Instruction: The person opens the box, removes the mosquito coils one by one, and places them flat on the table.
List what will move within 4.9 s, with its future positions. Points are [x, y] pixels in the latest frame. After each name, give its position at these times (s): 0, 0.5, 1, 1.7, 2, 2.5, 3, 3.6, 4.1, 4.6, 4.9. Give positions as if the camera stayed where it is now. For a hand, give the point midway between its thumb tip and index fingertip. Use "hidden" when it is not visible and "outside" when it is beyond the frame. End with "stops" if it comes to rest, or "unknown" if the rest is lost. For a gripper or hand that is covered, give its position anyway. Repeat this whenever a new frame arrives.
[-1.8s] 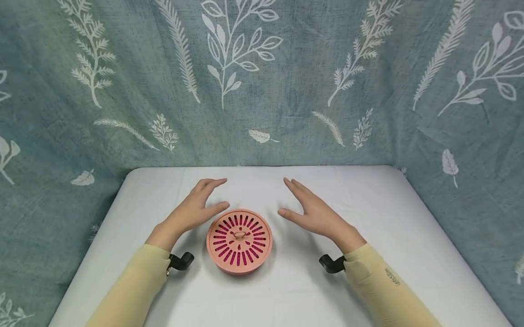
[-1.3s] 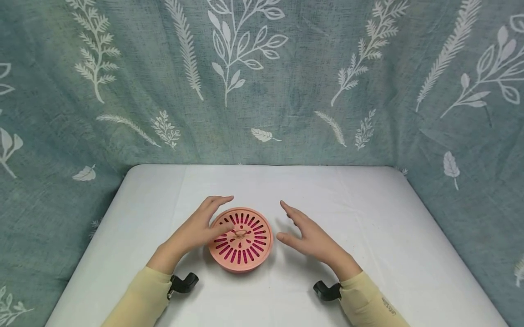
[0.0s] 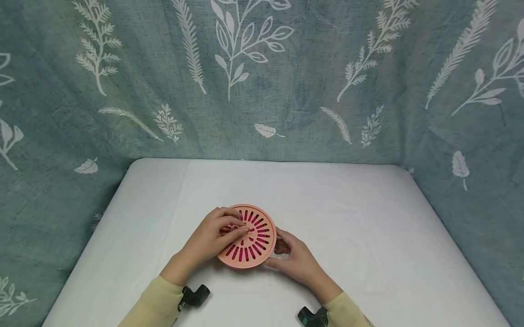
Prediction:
peach slotted round lid: [246, 236] [245, 234] [227, 218] [184, 200] [176, 197] [168, 199] stops
left hand: [252, 229] [252, 227] [232, 210] [191, 191] [182, 189] [173, 190] [172, 193] [200, 200] [223, 222] [229, 230] [231, 233]

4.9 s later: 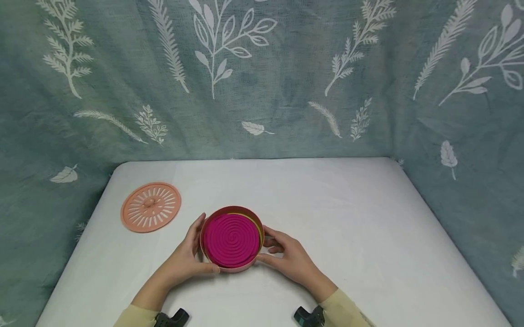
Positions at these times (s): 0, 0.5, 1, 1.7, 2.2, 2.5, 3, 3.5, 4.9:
magenta spiral mosquito coil: [232, 240] [232, 240] [232, 240] [232, 240] [230, 239] [230, 239] [230, 239] [232, 239] [245, 208]
right hand: [265, 238] [265, 239] [268, 216] [246, 216] [248, 215] [248, 213] [249, 214] [250, 219] [267, 196]

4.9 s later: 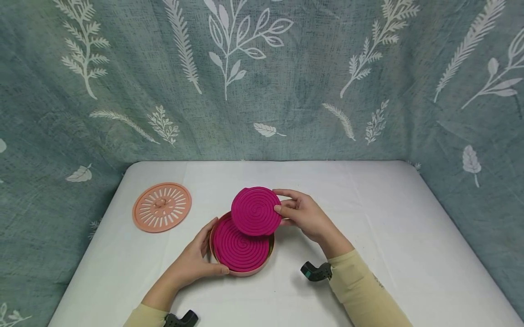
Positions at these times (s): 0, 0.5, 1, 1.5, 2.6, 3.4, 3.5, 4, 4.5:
magenta spiral mosquito coil: [256, 211] [271, 198] [278, 190] [283, 186] stops
right hand: [279, 199] [293, 188] [300, 183] [304, 180] [300, 177] [305, 178] [306, 179] [310, 180] [310, 181]

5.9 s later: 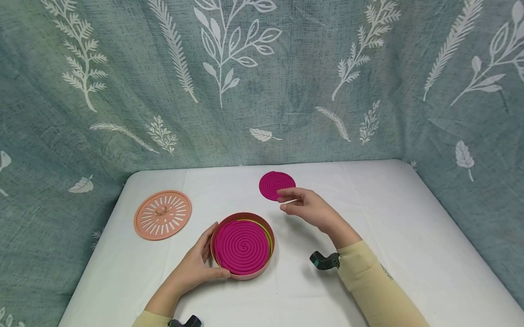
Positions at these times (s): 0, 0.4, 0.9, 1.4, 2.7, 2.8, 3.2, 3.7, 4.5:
right hand: [285, 200] [273, 209] [258, 218] [254, 223] [254, 219] [254, 219] [255, 223] [257, 223] [260, 216]

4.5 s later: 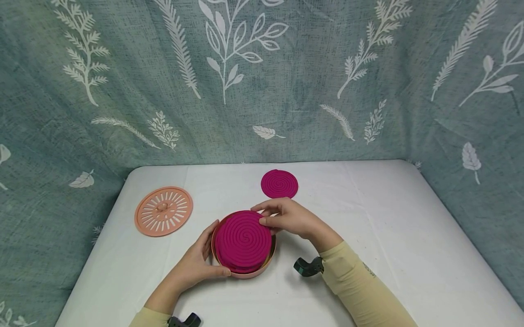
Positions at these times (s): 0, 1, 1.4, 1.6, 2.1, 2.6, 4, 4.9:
magenta spiral mosquito coil: [246, 238] [266, 213] [281, 204] [288, 200] [301, 194] [311, 187] [320, 182] [319, 184]
right hand: [263, 215] [286, 196] [302, 190] [309, 187] [322, 182] [332, 179] [340, 176] [340, 179]

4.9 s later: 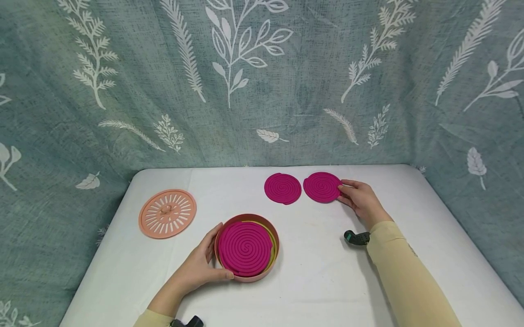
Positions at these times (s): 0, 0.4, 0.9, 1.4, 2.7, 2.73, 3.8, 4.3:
right hand: [343, 182] [347, 182] [350, 182] [353, 182] [304, 192] [302, 193] [271, 206] [261, 214]

